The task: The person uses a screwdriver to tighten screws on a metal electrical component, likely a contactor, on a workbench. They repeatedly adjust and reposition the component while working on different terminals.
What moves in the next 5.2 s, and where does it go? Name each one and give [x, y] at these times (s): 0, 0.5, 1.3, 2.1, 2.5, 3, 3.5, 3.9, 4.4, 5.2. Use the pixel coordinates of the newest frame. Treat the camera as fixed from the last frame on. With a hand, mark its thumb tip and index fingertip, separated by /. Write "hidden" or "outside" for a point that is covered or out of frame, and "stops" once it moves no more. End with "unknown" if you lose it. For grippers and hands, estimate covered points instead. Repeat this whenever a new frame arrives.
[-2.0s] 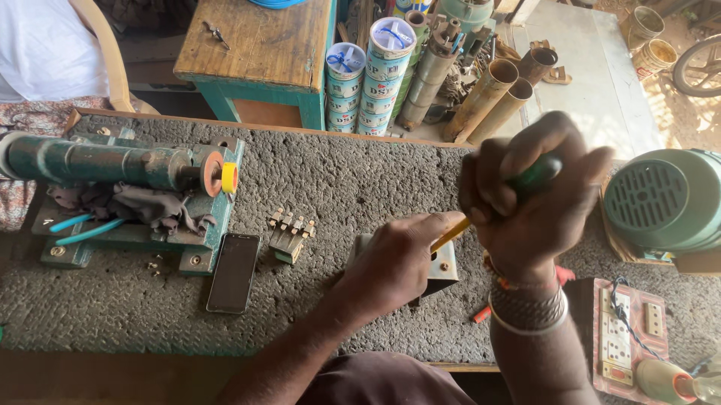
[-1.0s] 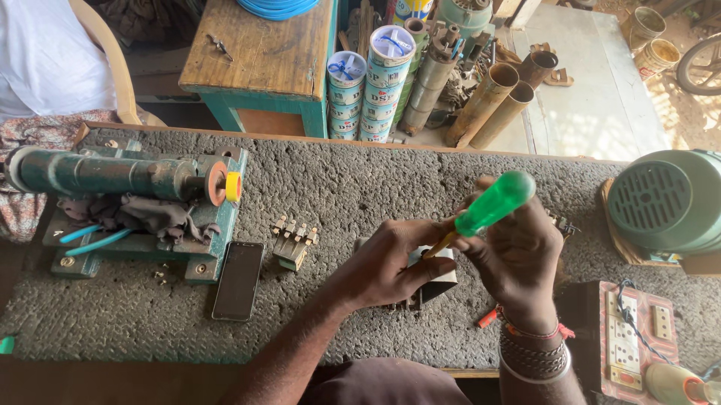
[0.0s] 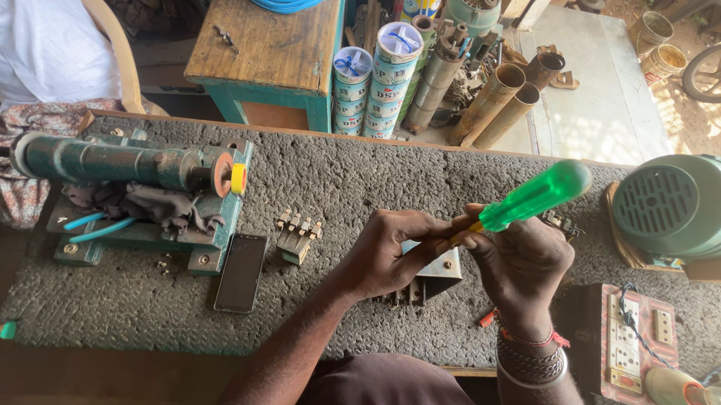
green-handled screwdriver with yellow shaft: [484, 223] [506, 216] [514, 216] [499, 217] [490, 223] [490, 223] [490, 226] [487, 222] stops
left hand: [449, 247]/[459, 228] [448, 241]/[454, 226] [446, 233]/[456, 220] [453, 242]/[459, 225] [460, 253]/[459, 240] [452, 249]/[457, 233] stops
right hand: [463, 234]/[475, 207] [491, 223]/[498, 204] [495, 224]/[502, 205] [478, 227]/[486, 212] [467, 235]/[481, 213] [464, 239]/[484, 213] [459, 237]/[476, 217] [456, 234]/[473, 220] [457, 228]/[472, 217] [463, 231]/[493, 167]

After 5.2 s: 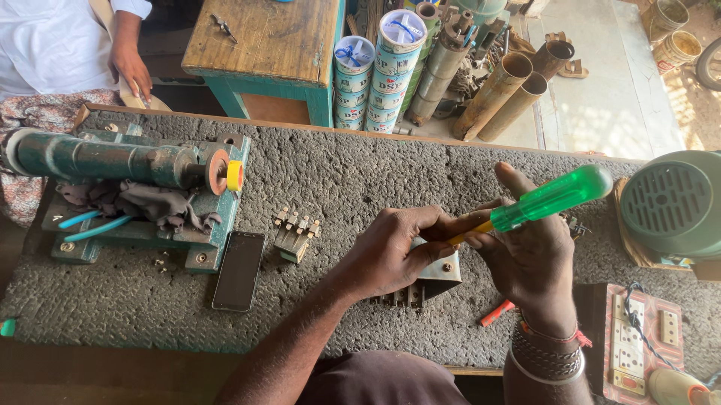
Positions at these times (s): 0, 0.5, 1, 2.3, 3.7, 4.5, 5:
green-handled screwdriver with yellow shaft: [493, 223] [493, 227] [489, 220] [496, 235] [482, 261] [514, 313] [519, 314]
metal switch box with terminals: [417, 271] [417, 269] [416, 270] [418, 274] [414, 283] [401, 255] [388, 226]
left hand: [454, 252]/[457, 231] [456, 257]/[453, 236] [453, 254]/[453, 234] [456, 258]/[450, 249] [465, 279]/[454, 238] [404, 208]/[399, 208] [383, 161]/[377, 163]
right hand: [465, 235]/[498, 168] [472, 243]/[512, 163] [467, 232]/[503, 157] [614, 200]/[577, 182] [636, 214]/[573, 219] [568, 288]/[558, 292] [541, 293]/[538, 285]

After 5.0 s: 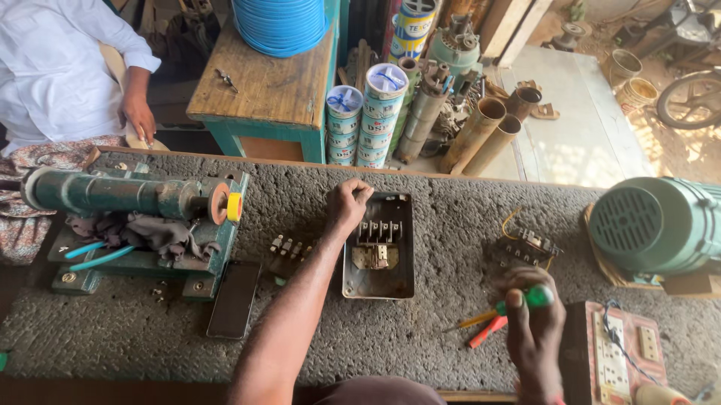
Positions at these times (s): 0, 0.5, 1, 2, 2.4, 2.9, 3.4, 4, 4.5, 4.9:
green-handled screwdriver with yellow shaft: [496, 312] [543, 274] [460, 317] [456, 369] [456, 365] [451, 359] [505, 389] [503, 284] [419, 234] [412, 230]
left hand: [372, 187]/[367, 189] [346, 194]/[347, 196] [344, 196]/[345, 201] [340, 197]/[340, 205] [340, 197]/[341, 205] [342, 196]/[341, 206] [343, 197]/[342, 204] [344, 196]/[344, 199] [350, 188]/[349, 192] [350, 188]/[349, 192]
right hand: [513, 290]/[511, 285] [590, 325]/[585, 309] [483, 359]/[483, 339] outside/[480, 390] outside/[477, 386] [474, 400]/[471, 378] outside [548, 301]/[578, 272] [435, 226]/[445, 205] [424, 228]/[436, 203]

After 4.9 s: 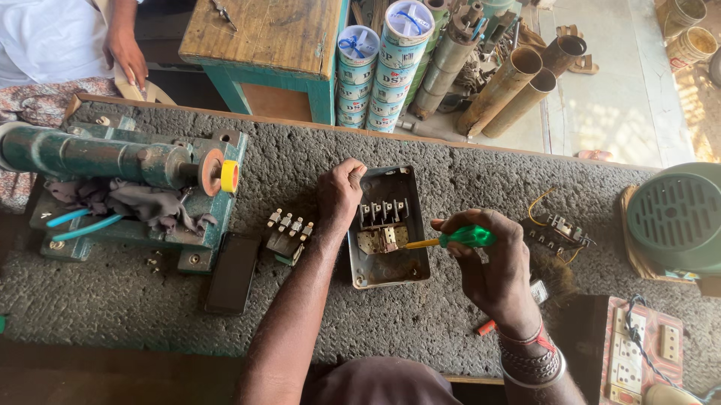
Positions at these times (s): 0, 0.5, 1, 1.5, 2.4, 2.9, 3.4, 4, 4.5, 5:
green-handled screwdriver with yellow shaft: [438, 241] [440, 242] [422, 245] [420, 240] [427, 237] [424, 237] [435, 234] [435, 240] [455, 236] [413, 235]
metal switch box with terminals: [386, 227] [388, 228] [387, 227] [387, 226] [388, 238] [389, 240] stops
left hand: [363, 165]/[361, 170] [362, 166]/[361, 169] [362, 165]/[361, 170] [362, 165]/[361, 168] [428, 235]/[423, 232] [420, 246]/[416, 245] [415, 243]/[423, 243] [421, 248]/[422, 242] [398, 246]/[387, 219] [352, 271]/[343, 229]
right hand: [452, 236]/[472, 212] [455, 238]/[474, 215] [432, 252]/[437, 231] [447, 223]/[443, 244] [408, 245]/[417, 222] [409, 251]/[409, 231] [426, 243]/[429, 215] [425, 248]/[420, 229] [443, 238]/[443, 225] [408, 241]/[405, 224]

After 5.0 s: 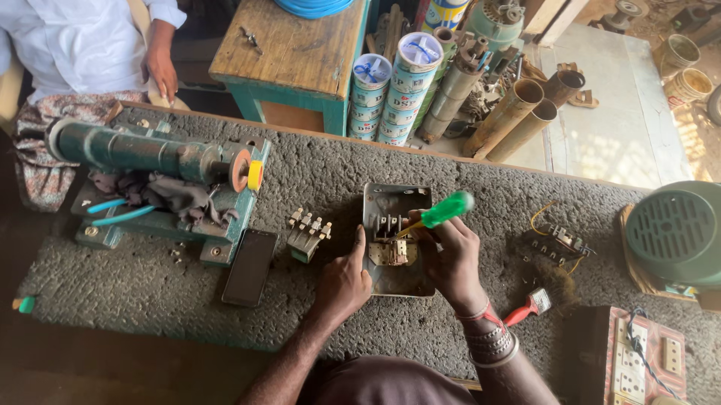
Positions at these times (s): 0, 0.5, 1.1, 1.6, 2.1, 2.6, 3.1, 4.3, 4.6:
green-handled screwdriver with yellow shaft: [422, 223] [411, 223] [415, 224] [414, 227] [405, 229] [417, 230] [399, 225] [408, 217] [394, 216]
left hand: [362, 266]/[356, 226] [387, 242]/[394, 225] [387, 239]/[393, 228] [391, 238]/[397, 230] [398, 245]/[397, 242] [411, 235]/[405, 238] [404, 231]/[396, 223] [402, 243]/[402, 237] [402, 236]/[386, 232]
right hand: [417, 229]/[415, 213] [405, 232]/[405, 218] [407, 232]/[411, 218] [403, 231]/[411, 217] [428, 212]/[421, 233] [396, 238]/[405, 216] [399, 234]/[398, 209] [399, 227]/[400, 215] [395, 236]/[401, 195]

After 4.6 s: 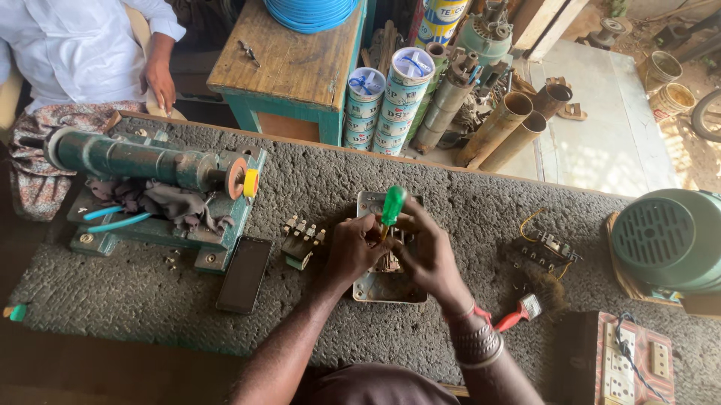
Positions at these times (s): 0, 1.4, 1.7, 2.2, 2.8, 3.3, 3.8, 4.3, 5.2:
green-handled screwdriver with yellow shaft: [388, 222] [408, 239] [411, 241] [400, 220] [472, 239] [454, 230] [449, 231] [444, 232] [436, 241]
left hand: [396, 241]/[381, 238] [405, 249]/[405, 242] [406, 249]/[387, 246] [401, 245]/[389, 227] [446, 259]/[449, 256] [424, 248]/[422, 249] [421, 248]/[425, 246] [417, 252]/[429, 242] [433, 257]/[421, 244]
right hand: [389, 241]/[395, 201] [431, 214]/[415, 232] [401, 215]/[415, 218] [400, 214]/[395, 211] [510, 215]/[484, 215] [472, 226]/[450, 216] [469, 226]/[448, 214] [457, 218]/[450, 205] [456, 218]/[450, 237]

